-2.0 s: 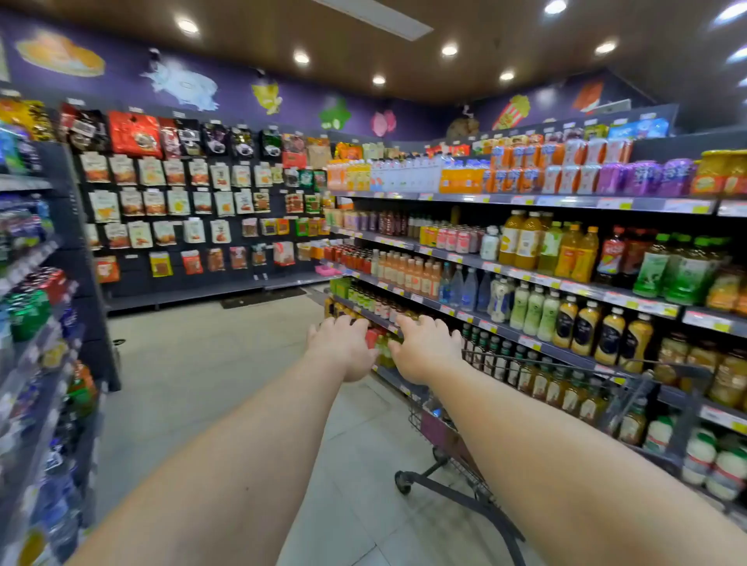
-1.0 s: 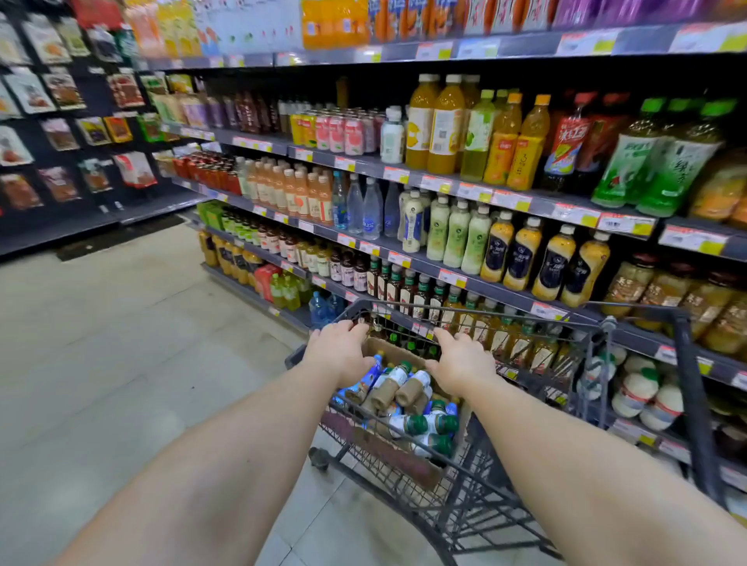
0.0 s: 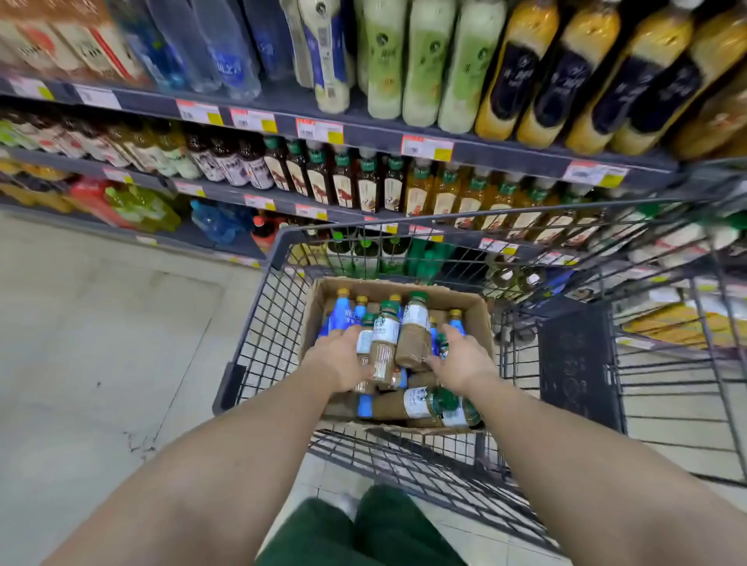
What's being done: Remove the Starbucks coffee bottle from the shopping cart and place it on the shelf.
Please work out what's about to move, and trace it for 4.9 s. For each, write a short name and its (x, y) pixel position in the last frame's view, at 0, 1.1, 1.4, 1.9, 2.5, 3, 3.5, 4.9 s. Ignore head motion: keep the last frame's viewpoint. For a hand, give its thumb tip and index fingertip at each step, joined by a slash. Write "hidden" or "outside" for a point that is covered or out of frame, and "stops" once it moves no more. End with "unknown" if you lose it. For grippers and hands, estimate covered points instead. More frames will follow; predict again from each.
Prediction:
Starbucks coffee bottle with green cap: (384, 342) (365, 336) (275, 273) outside outside outside outside outside
Starbucks coffee bottle with green cap: (413, 330) (395, 325) (306, 260) outside outside outside outside outside
left hand: (373, 367)/(354, 324) (376, 359)/(357, 335) (288, 302)/(271, 274) outside outside outside outside outside
right hand: (427, 354)/(444, 324) (389, 343)/(394, 324) (291, 286)/(303, 261) outside outside outside outside outside

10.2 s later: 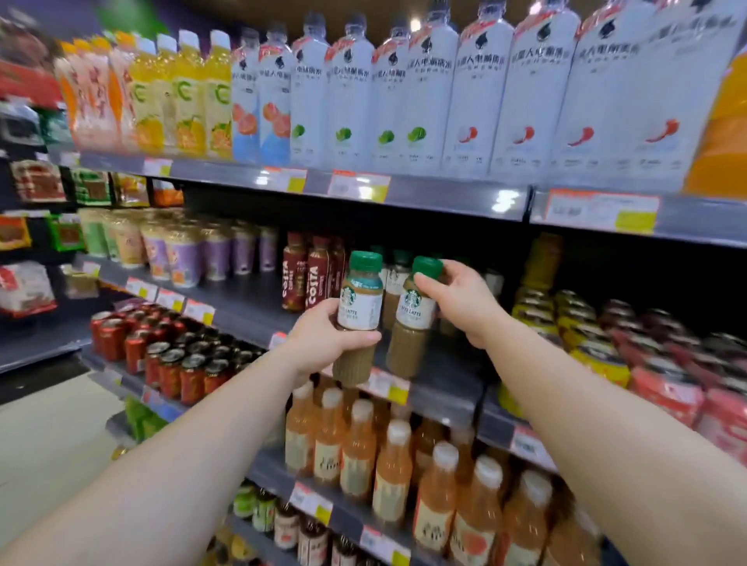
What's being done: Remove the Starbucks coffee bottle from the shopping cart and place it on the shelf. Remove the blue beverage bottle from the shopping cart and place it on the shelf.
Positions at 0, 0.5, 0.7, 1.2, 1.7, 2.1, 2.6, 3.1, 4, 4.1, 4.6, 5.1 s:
Starbucks coffee bottle with green cap: (358, 317) (357, 288) (356, 292) (377, 297) (451, 306) stops
Starbucks coffee bottle with green cap: (413, 317) (414, 303) (421, 302) stops
left hand: (379, 337)/(363, 307) (370, 300)/(362, 281) (368, 304)/(361, 284) (390, 311)/(382, 288) (404, 345)/(401, 334) (404, 343)/(402, 336) (417, 341)/(417, 325) outside unknown
right hand: (412, 277)/(413, 269) (395, 296)/(422, 283) (397, 329)/(421, 320) (390, 336)/(414, 323) (430, 332)/(459, 319) (434, 330)/(459, 318) (425, 337)/(453, 318) outside unknown

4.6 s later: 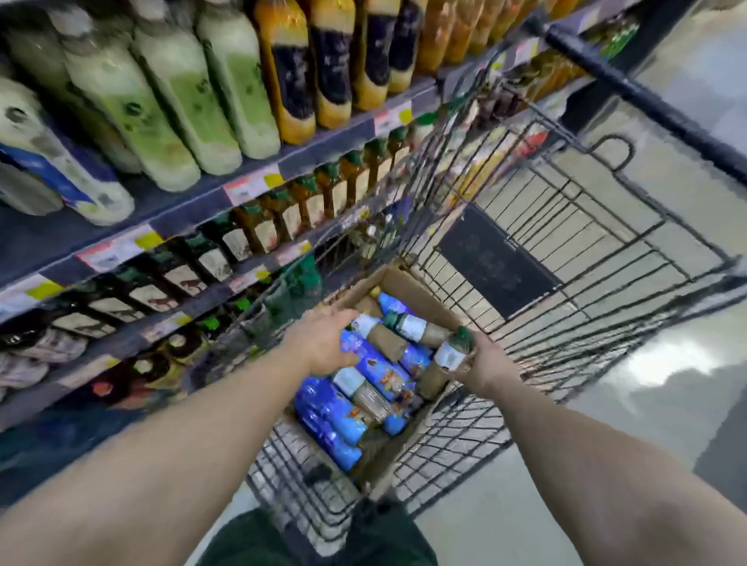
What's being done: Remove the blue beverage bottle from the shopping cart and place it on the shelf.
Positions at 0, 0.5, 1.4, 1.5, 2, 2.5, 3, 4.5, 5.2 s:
Starbucks coffee bottle with green cap: (445, 364) (445, 361) (359, 365) (356, 368) (343, 362) outside hidden hidden hidden
Starbucks coffee bottle with green cap: (417, 329) (417, 329) (413, 326) (413, 328) (399, 334) outside hidden hidden hidden
left hand: (360, 358)/(356, 310) (409, 367)/(396, 329) (386, 371)/(360, 363) (382, 375)/(357, 367) (374, 367)/(348, 362) outside unknown
right hand: (444, 375)/(462, 340) (453, 345)/(468, 324) (419, 344)/(419, 317) (420, 345)/(422, 319) (392, 353)/(395, 340) outside unknown

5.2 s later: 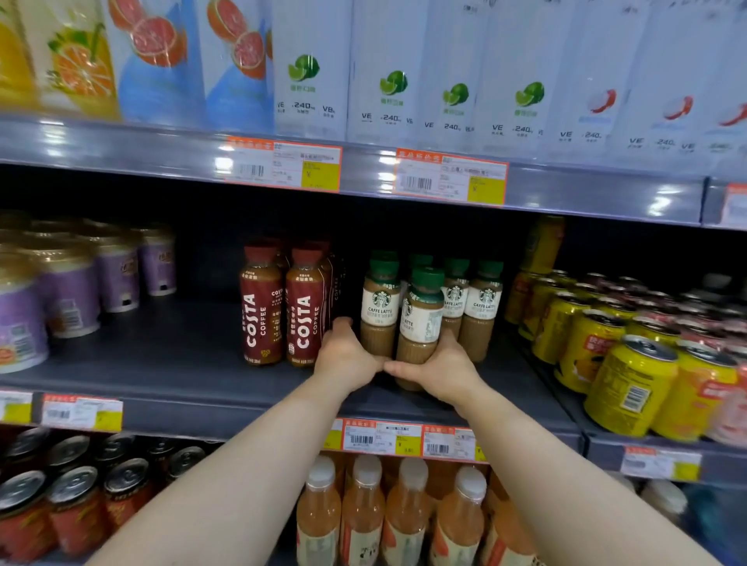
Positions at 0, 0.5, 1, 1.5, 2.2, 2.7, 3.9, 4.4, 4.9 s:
left hand: (392, 360)/(347, 317) (388, 357)/(359, 336) (394, 358)/(356, 329) outside/(635, 497) outside outside outside outside outside
right hand: (382, 366)/(423, 331) (401, 356)/(430, 335) (400, 353)/(432, 334) outside/(719, 513) outside outside outside outside outside

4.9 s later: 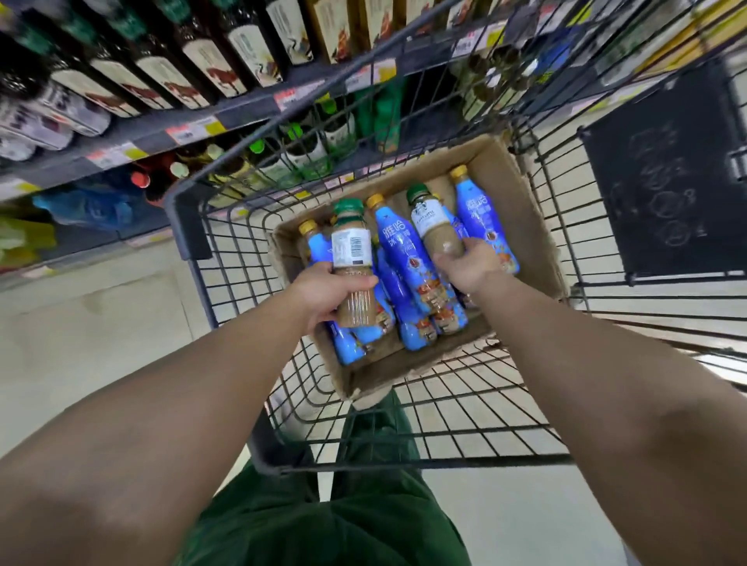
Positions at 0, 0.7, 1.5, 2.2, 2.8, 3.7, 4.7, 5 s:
Starbucks coffee bottle with green cap: (353, 264) outside hidden hidden hidden hidden hidden hidden
Starbucks coffee bottle with green cap: (437, 230) outside hidden hidden hidden hidden hidden hidden
left hand: (377, 282)/(367, 271) outside unknown
right hand: (438, 252)/(454, 247) outside unknown

